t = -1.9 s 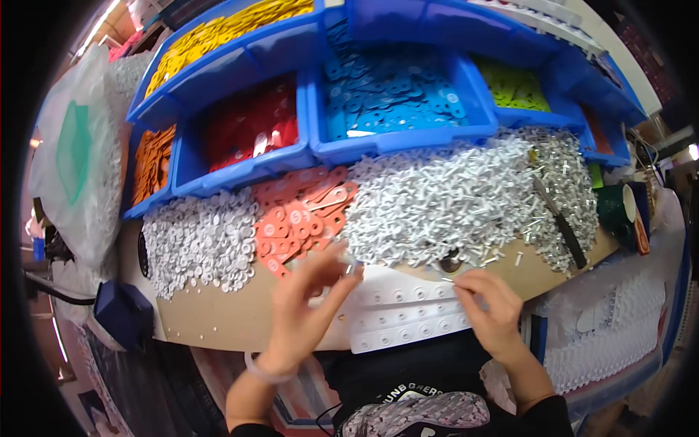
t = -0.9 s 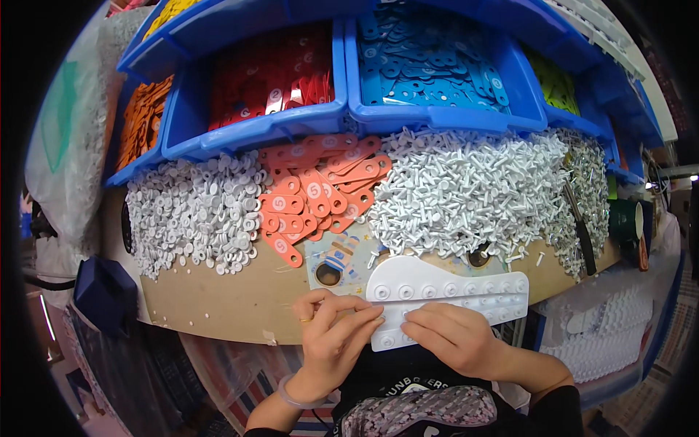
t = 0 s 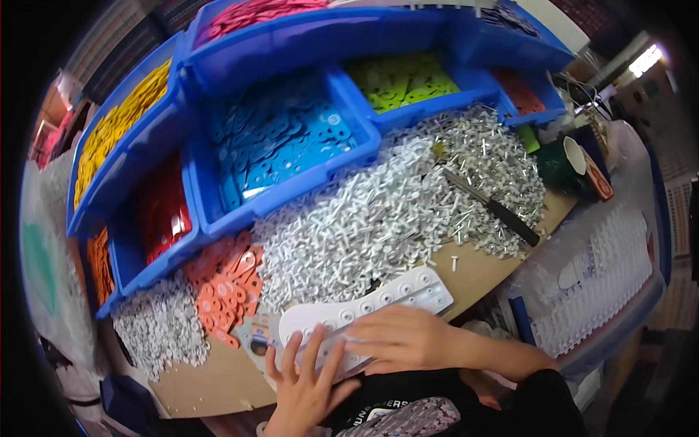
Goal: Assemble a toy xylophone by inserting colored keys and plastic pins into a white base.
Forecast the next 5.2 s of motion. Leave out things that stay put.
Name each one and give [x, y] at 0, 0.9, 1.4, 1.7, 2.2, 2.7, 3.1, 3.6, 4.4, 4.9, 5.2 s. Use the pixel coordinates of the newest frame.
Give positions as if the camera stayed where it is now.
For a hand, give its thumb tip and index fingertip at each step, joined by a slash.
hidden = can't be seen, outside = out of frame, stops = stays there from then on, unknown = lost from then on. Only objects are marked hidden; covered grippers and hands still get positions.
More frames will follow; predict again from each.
silver metal pin: hidden hidden [310, 353] [346, 337] hidden hidden hidden hidden hidden hidden hidden
silver metal pin: hidden hidden [442, 246] [364, 344] [367, 337] hidden hidden hidden hidden hidden hidden
silver metal pin: hidden hidden hidden hidden hidden hidden hidden [460, 220] [396, 316] [396, 322] [392, 318]
left hand: [345, 380]/[331, 347] [443, 240]/[444, 228] [310, 358]/[303, 343] [339, 352]/[332, 340] [350, 359]/[349, 348] [369, 369]/[352, 340] [382, 326]/[394, 306] [438, 252]/[437, 241] [373, 344]/[376, 332] [364, 343]/[364, 329] [370, 347]/[373, 332]
right hand: [377, 353]/[363, 336] [458, 254]/[458, 244] [439, 261]/[434, 255] [379, 341]/[366, 336] [384, 336]/[373, 333] [404, 332]/[391, 320] [454, 254]/[451, 243] [467, 229]/[465, 220] [430, 314]/[402, 310] [411, 318]/[400, 299] [405, 325]/[393, 315]

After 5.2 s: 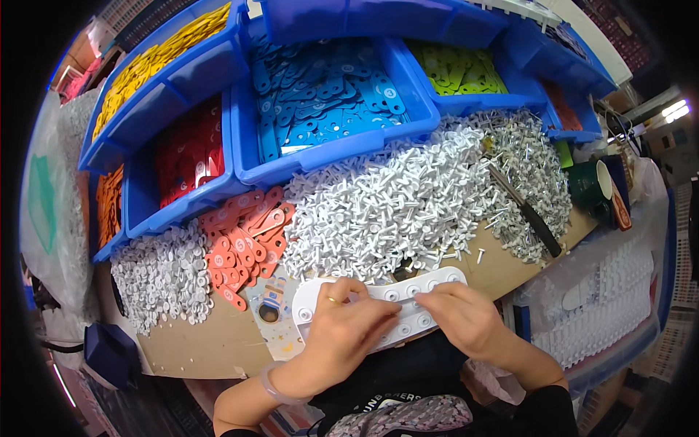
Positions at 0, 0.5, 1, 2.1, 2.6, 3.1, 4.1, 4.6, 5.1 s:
white xylophone base: [377, 310] [377, 310] [377, 310] [377, 310] [377, 310] [377, 310] [356, 325] [346, 303] [346, 307]
silver metal pin: hidden hidden hidden [477, 239] [444, 290] [436, 294] [421, 303] hidden hidden
silver metal pin: hidden hidden hidden [481, 251] [466, 285] [458, 289] hidden hidden hidden
left hand: [391, 326]/[399, 310] [419, 307]/[435, 293] [471, 217]/[476, 212] [459, 242]/[475, 228] [425, 313]/[447, 284] [371, 318]/[389, 297] [308, 362]/[288, 343] [213, 289]/[204, 276] [223, 310]/[213, 303]
right hand: [430, 309]/[422, 296] [490, 236]/[489, 223] [533, 233]/[528, 229] [490, 260]/[488, 248] [470, 288]/[477, 277] [460, 295]/[464, 288] [420, 336]/[400, 315] [374, 341]/[344, 300] [229, 275]/[221, 265]

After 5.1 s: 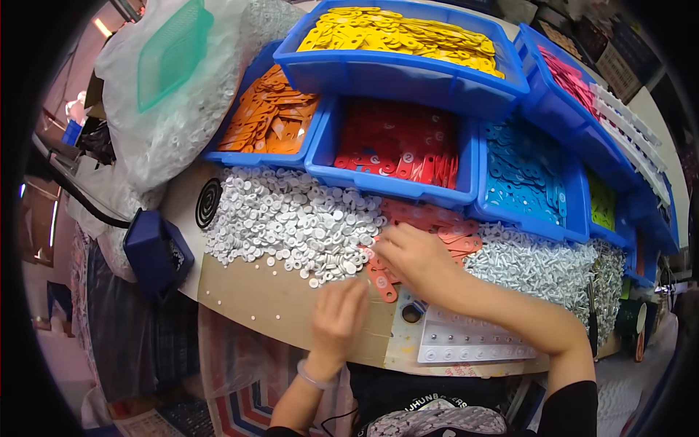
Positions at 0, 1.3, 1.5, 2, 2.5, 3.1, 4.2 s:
white plastic washer: hidden [376, 302] [433, 313] stops
white plastic washer: hidden [460, 273] [454, 315] stops
left hand: [360, 290]/[361, 281] [369, 308]/[370, 303] [413, 320]/[415, 311] [427, 325]/[435, 316] [416, 335]/[433, 320] [429, 336]/[434, 326] [354, 267]/[354, 251]
right hand: [386, 263]/[385, 251] [468, 281]/[466, 273] [465, 316]/[465, 309] [453, 328]/[453, 315] [461, 338]/[451, 323] [457, 330]/[458, 318] [376, 227]/[374, 220]

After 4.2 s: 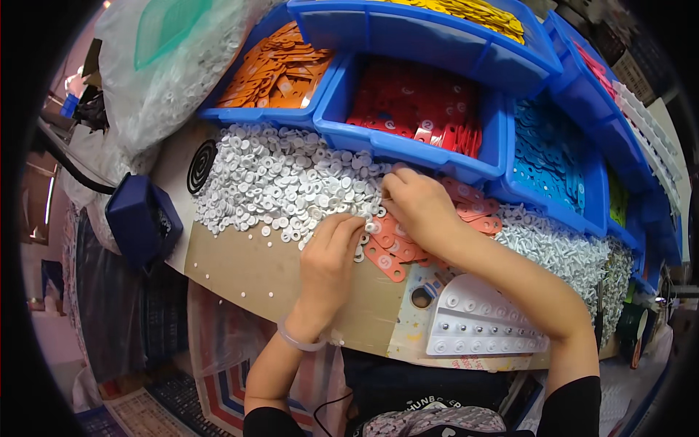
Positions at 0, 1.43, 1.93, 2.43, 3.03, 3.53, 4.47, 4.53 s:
white plastic washer: hidden [469, 354] [454, 350] [453, 346] [460, 346] stops
left hand: [362, 242]/[364, 224] [429, 360]/[439, 349] [413, 365]/[428, 354] [428, 356]/[445, 345] [364, 273]/[367, 258] [357, 270]/[362, 253] [449, 331]/[477, 311] [449, 329]/[476, 311]
right hand: [389, 199]/[387, 191] [478, 348]/[480, 342] [456, 353]/[456, 346] [455, 355]/[459, 343] [457, 355]/[462, 340] [387, 238]/[384, 226] [493, 322]/[498, 313] [493, 323]/[499, 313]

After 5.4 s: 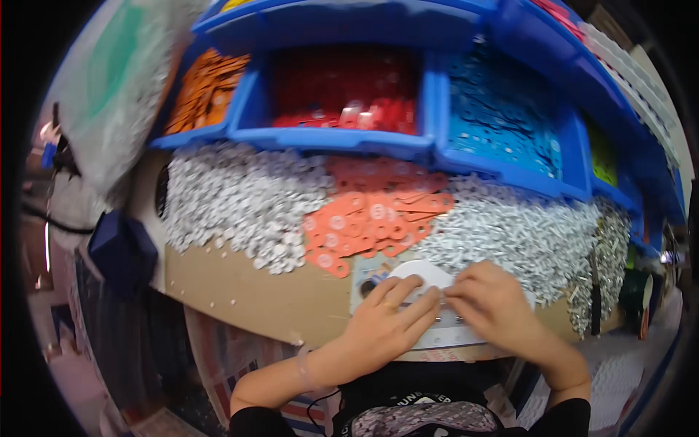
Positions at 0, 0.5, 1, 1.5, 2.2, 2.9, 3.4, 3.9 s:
white plastic washer: [446, 294] [451, 296] [455, 298] [460, 300] [460, 300] [460, 300] [460, 300] hidden
white plastic washer: hidden hidden hidden [472, 324] [450, 338] [452, 336] hidden hidden
left hand: [412, 327]/[431, 301] [298, 243]/[294, 236] [293, 268]/[289, 257] [410, 345]/[416, 335] [411, 352]/[428, 341] [424, 348]/[433, 338] [429, 352]/[436, 334] [284, 272]/[282, 264]
right hand: [453, 304]/[450, 293] [356, 263]/[341, 249] [322, 239]/[325, 231] [481, 324]/[483, 317] [456, 349]/[458, 336] [458, 351]/[464, 343] [458, 352]/[456, 338] [384, 323]/[378, 312]

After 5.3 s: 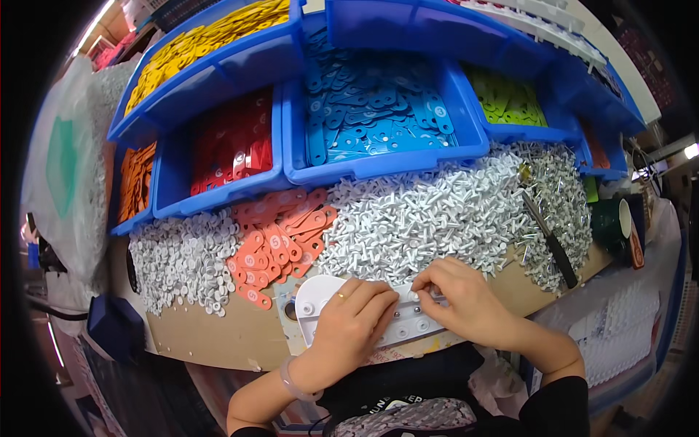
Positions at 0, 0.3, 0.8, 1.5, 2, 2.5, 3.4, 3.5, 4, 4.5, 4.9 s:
white plastic washer: hidden hidden hidden hidden hidden hidden [284, 321] [371, 333] [402, 331] stops
white plastic washer: hidden hidden hidden hidden hidden hidden [451, 285] [436, 317] [418, 329] stops
left hand: [387, 311]/[394, 297] [375, 328]/[396, 302] [375, 325]/[387, 302] [398, 322]/[407, 297] [351, 333]/[355, 309] [235, 290]/[231, 284] [289, 332]/[287, 326] [368, 347]/[368, 338] [384, 356]/[404, 333] [391, 351]/[404, 331] [397, 336]/[398, 326]
right hand: [422, 296]/[420, 288] [419, 306]/[415, 293] [429, 306]/[425, 292] [428, 305]/[427, 293] [429, 306]/[422, 294] [264, 292]/[253, 284] [451, 298]/[451, 288] [442, 320]/[443, 311] [425, 338]/[425, 326] [430, 333]/[428, 322] [434, 332]/[428, 321]

